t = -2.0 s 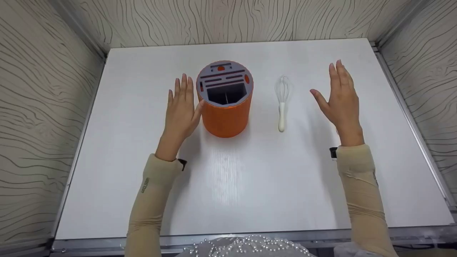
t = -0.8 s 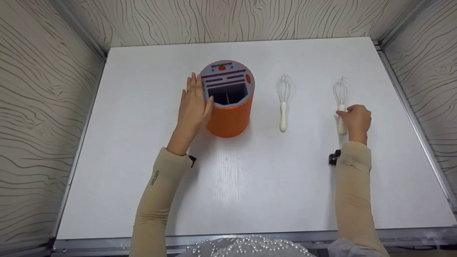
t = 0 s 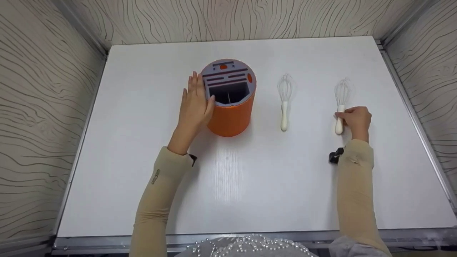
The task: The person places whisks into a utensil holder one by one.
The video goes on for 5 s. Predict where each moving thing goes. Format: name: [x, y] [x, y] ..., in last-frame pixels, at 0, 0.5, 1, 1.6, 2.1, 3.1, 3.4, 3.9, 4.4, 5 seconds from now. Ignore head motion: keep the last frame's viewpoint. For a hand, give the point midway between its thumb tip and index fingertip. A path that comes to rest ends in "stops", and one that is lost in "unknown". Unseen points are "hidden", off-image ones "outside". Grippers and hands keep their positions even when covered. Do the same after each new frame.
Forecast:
orange utensil holder with gray slotted top: [229, 97] [229, 97] [229, 97] [229, 97] [230, 97] [234, 97] [236, 97] [239, 97] stops
white wire whisk: [341, 106] [342, 107] [343, 108] [343, 106] [343, 101] [336, 98] [333, 96] [328, 94] [322, 88] [309, 87]
right hand: [344, 120] [344, 119] [346, 121] [345, 118] [343, 113] [337, 111] [335, 109] [329, 106] [323, 101] [309, 101]

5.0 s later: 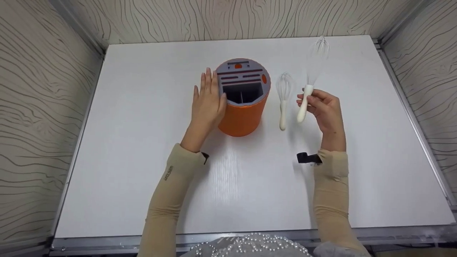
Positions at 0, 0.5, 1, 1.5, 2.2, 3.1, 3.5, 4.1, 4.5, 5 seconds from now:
white wire whisk: [309, 86] [305, 82] [300, 82] [297, 81] [290, 77] [267, 65] [254, 77] stops
right hand: [310, 100] [305, 96] [301, 96] [298, 96] [291, 92] [267, 81] [256, 83] stops

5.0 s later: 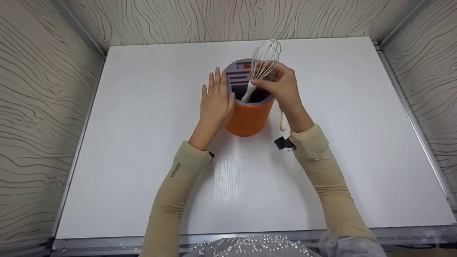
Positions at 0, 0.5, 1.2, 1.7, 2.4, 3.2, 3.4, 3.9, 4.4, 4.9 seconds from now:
white wire whisk: [255, 79] [254, 79] [254, 80] [253, 81] [251, 83] [249, 86] [248, 87] [248, 88] [246, 96] [246, 96]

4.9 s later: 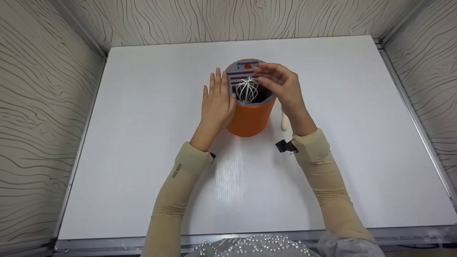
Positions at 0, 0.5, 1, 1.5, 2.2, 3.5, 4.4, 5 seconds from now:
white wire whisk: [284, 119] [284, 119] [284, 119] [285, 103] [288, 103] [301, 101] stops
right hand: [265, 79] [302, 91] [297, 110] [289, 116] [291, 118] [300, 115] stops

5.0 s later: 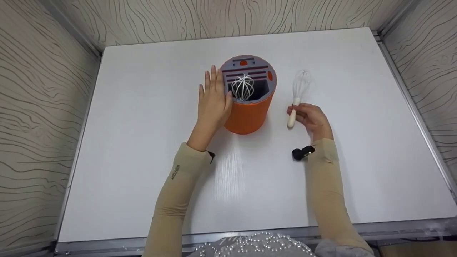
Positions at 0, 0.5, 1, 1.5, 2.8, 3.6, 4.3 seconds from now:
white wire whisk: [297, 99] [298, 99] [299, 99] [295, 99] [300, 94] [305, 91] [305, 89]
right hand: [298, 112] [298, 112] [299, 112] [296, 112] [301, 107] [305, 104] [304, 101]

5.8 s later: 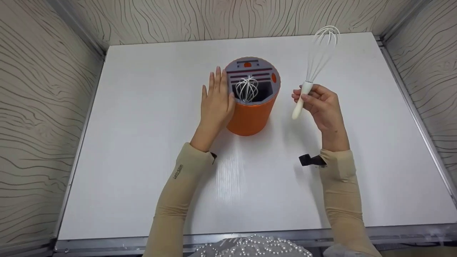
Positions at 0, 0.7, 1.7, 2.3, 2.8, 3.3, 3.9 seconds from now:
white wire whisk: [308, 83] [308, 81] [301, 73] [296, 69] [293, 60] [287, 60] [282, 63]
right hand: [307, 98] [306, 96] [298, 90] [292, 85] [288, 77] [283, 76] [278, 79]

